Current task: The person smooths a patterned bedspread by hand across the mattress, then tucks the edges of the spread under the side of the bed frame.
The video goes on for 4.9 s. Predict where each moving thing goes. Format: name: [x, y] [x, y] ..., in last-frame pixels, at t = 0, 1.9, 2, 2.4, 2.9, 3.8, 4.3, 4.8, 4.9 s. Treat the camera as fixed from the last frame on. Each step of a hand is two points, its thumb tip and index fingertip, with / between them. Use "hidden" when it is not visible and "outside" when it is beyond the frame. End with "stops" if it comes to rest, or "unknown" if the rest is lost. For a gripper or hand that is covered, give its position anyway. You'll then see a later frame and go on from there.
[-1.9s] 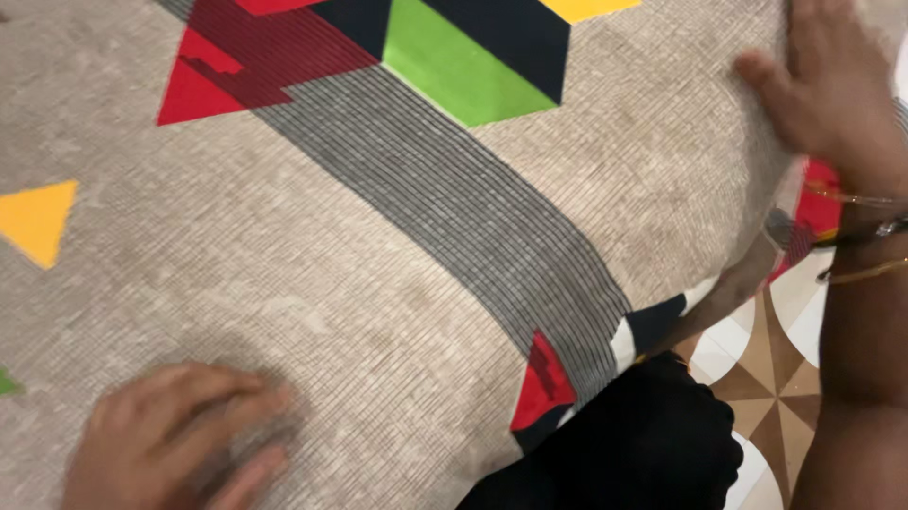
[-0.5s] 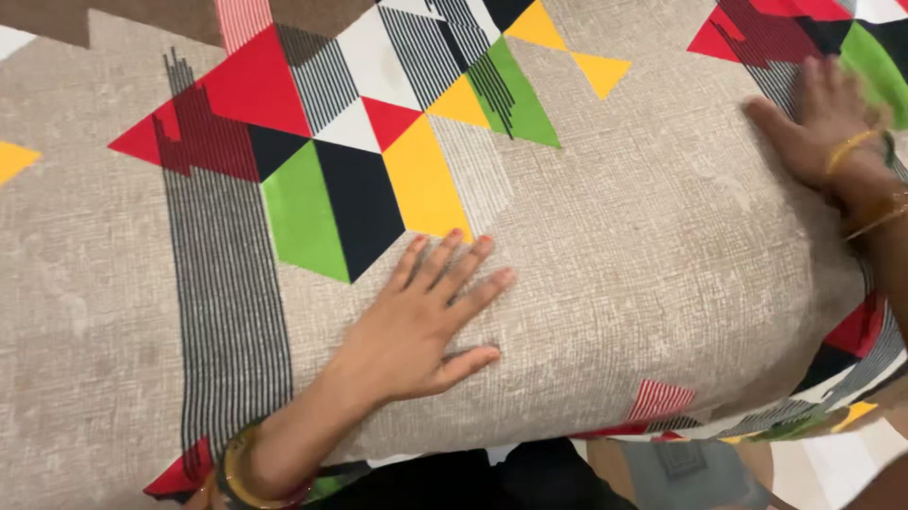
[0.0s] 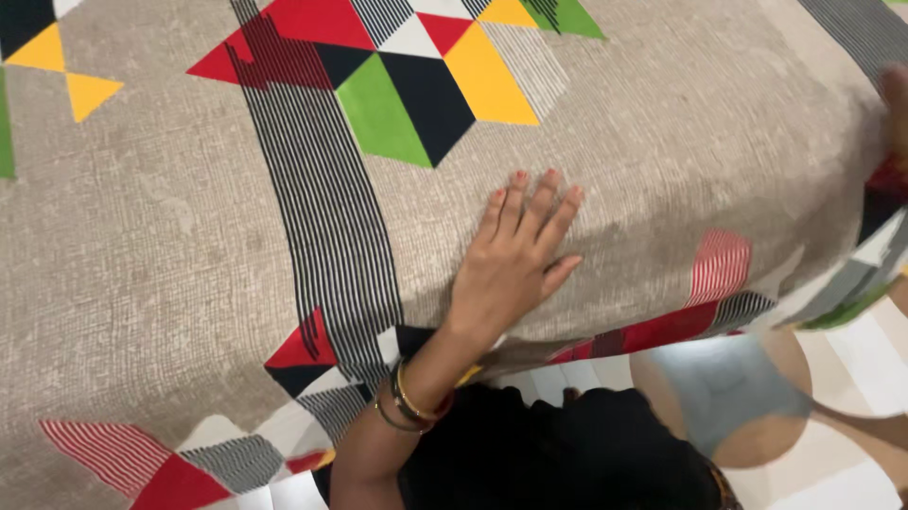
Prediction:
geometric patterned bedspread: [426, 191] [606, 274] [565, 256] [586, 273] [650, 295] [586, 280] [595, 290] [619, 283] [626, 281]
left hand: [579, 260]/[575, 187] [696, 301]/[685, 250] [711, 289]/[711, 240] [692, 328]/[699, 264] [678, 337]/[698, 297] [699, 459]/[709, 418] [634, 287]/[627, 249] [626, 284]/[615, 248] [625, 284]/[614, 250]

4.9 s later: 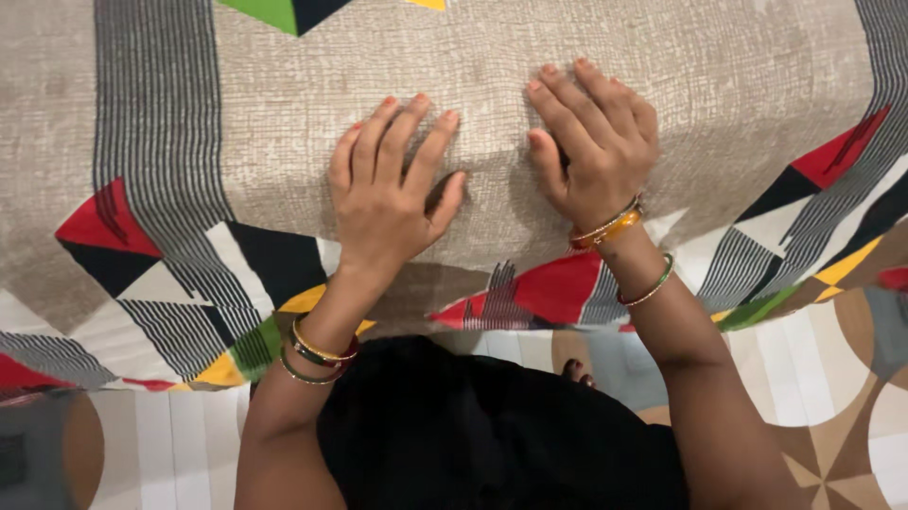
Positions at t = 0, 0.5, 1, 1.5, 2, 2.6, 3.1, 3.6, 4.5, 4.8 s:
geometric patterned bedspread: [454, 163] [454, 170] [448, 176] [447, 160] [421, 134] [370, 113] [356, 110] [379, 107] [428, 105] [447, 115]
left hand: [457, 168]/[448, 116] [454, 167]/[445, 115] [456, 167]/[445, 116] [449, 162]/[464, 123] [437, 132]/[428, 78] [403, 112]/[388, 98] [339, 67]/[316, 94] [322, 73]/[303, 115] [435, 43]/outside [613, 190]/[623, 71]
right hand: [535, 123]/[535, 84] [536, 121]/[531, 85] [536, 123]/[532, 88] [538, 150]/[533, 136] [454, 143]/[489, 69] [477, 142]/[487, 121] [480, 112]/[497, 106] [404, 21]/outside [889, 108]/outside [904, 91]/outside

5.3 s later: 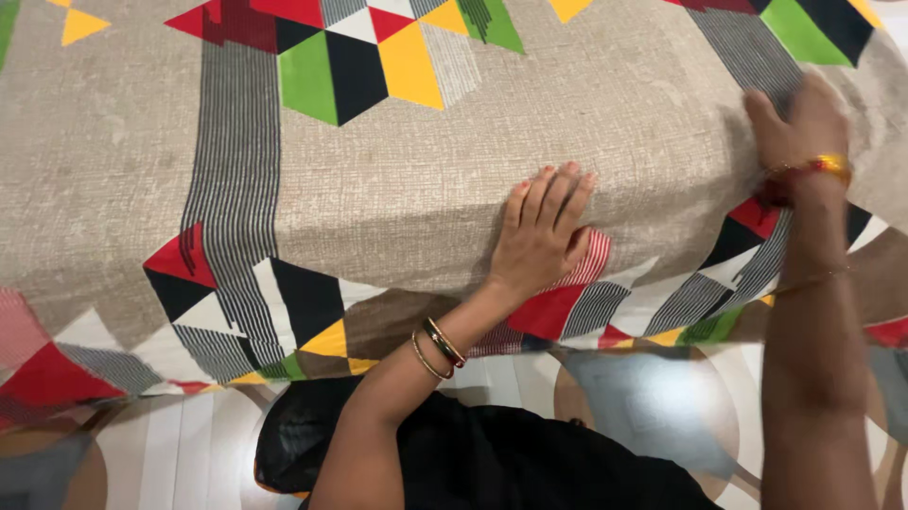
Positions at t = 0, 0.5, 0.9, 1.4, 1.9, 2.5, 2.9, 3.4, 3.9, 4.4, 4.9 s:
geometric patterned bedspread: [440, 177] [488, 168] [486, 160] [473, 136] [467, 107] [458, 103] [445, 88] [449, 120] [468, 128] [473, 138] [475, 147]
left hand: [586, 231]/[587, 177] [581, 233]/[579, 182] [579, 230]/[582, 178] [564, 174]/[552, 134] [531, 108]/[508, 50] [498, 96]/[497, 61] [490, 79]/[483, 37] [561, 201]/[577, 163] [559, 197]/[582, 160] [542, 102]/[535, 56] [545, 228]/[562, 187]
right hand: [750, 102]/[795, 86] [531, 106]/[566, 47] [780, 63]/[842, 48] [810, 92]/[861, 68] [499, 59]/[516, 32] [718, 21]/outside [729, 55]/[763, 31] [607, 184]/[622, 145] [623, 168]/[647, 142] [583, 83]/[596, 43] [599, 208]/[610, 150]

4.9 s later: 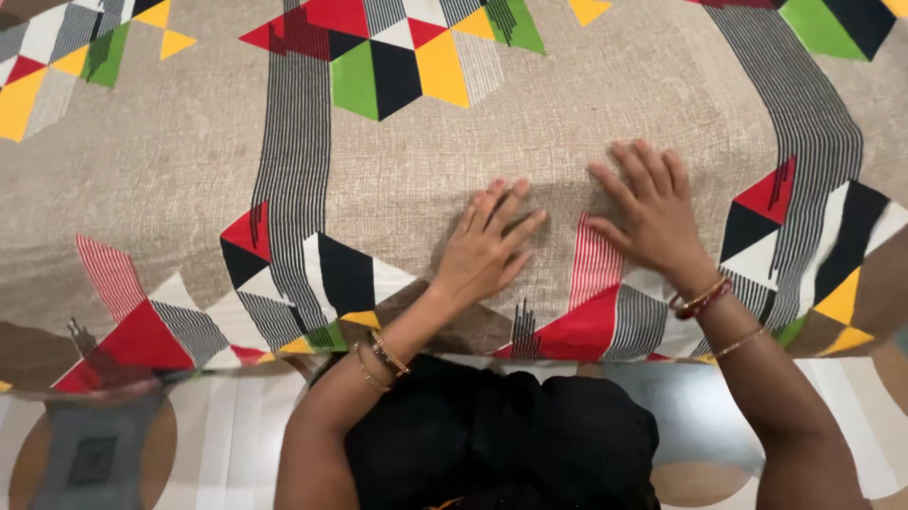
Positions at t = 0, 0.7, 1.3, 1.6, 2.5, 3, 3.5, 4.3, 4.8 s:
geometric patterned bedspread: [454, 177] [433, 203] [435, 215] [428, 219] [389, 212] [367, 217] [353, 210] [445, 141] [479, 117]
left hand: [532, 252]/[544, 210] [436, 182]/[425, 146] [460, 322]/[465, 296] [431, 287]/[424, 265] [395, 225]/[370, 196] [382, 173]/[358, 164] [347, 159]/[321, 112] [498, 131]/[469, 85] [545, 141]/[527, 93]
right hand: [587, 226]/[593, 167] [499, 167]/[497, 129] [535, 292]/[522, 272] [529, 277]/[517, 243] [455, 166]/[435, 133] [478, 173]/[452, 129] unknown

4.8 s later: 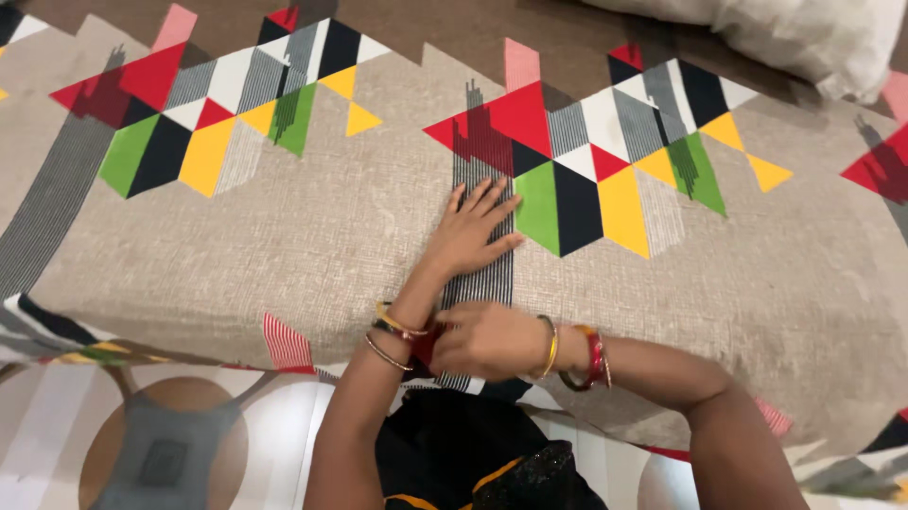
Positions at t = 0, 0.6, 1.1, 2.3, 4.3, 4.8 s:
geometric patterned bedspread: [468, 213] [493, 208] [495, 167] [501, 182] [464, 205] [466, 189]
left hand: [519, 239]/[515, 195] [499, 217]/[496, 173] [447, 167]/[441, 128] [538, 149]/[536, 101] [502, 222]/[517, 175] [482, 258]/[508, 232]
right hand: [457, 366]/[435, 362] [605, 168]/[636, 134] [778, 140]/[831, 129] [760, 102]/[785, 108] [702, 176]/[727, 134] [544, 292]/[508, 255]

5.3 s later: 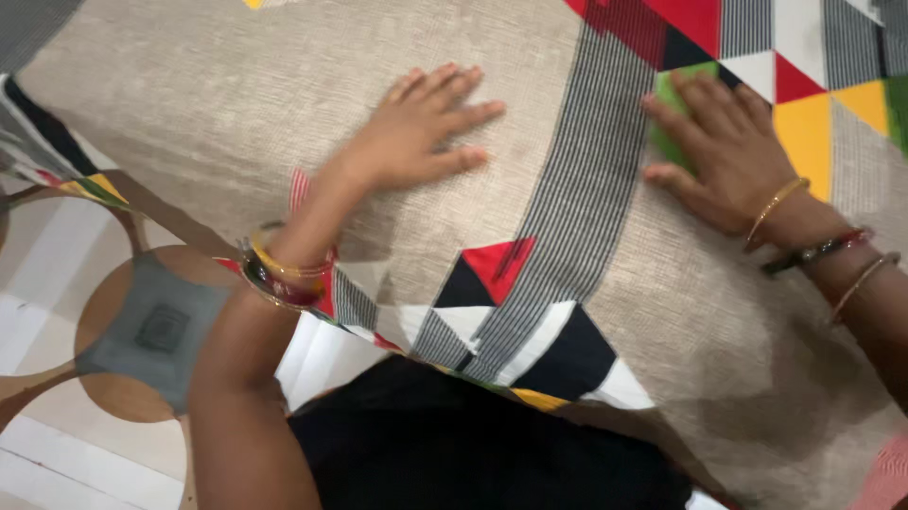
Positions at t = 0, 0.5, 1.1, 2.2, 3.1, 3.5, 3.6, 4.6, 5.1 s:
geometric patterned bedspread: [525, 198] [509, 175] [447, 116] [491, 35] [589, 69] [435, 67] [409, 63] [366, 22] [352, 5]
left hand: [490, 156]/[503, 102] [465, 271]/[487, 222] [426, 26]/outside [459, 75]/[476, 9] [619, 139]/[647, 93] [507, 245]/[558, 217] [433, 306]/[477, 292] [370, 23]/outside [295, 103]/[350, 65]
right hand: [647, 174]/[650, 99] [548, 330]/[500, 261] [543, 40]/outside [528, 251]/[475, 178] [694, 94]/[668, 9] [620, 194]/[592, 112] [582, 290]/[549, 188] [419, 42]/outside [387, 152]/[373, 85]

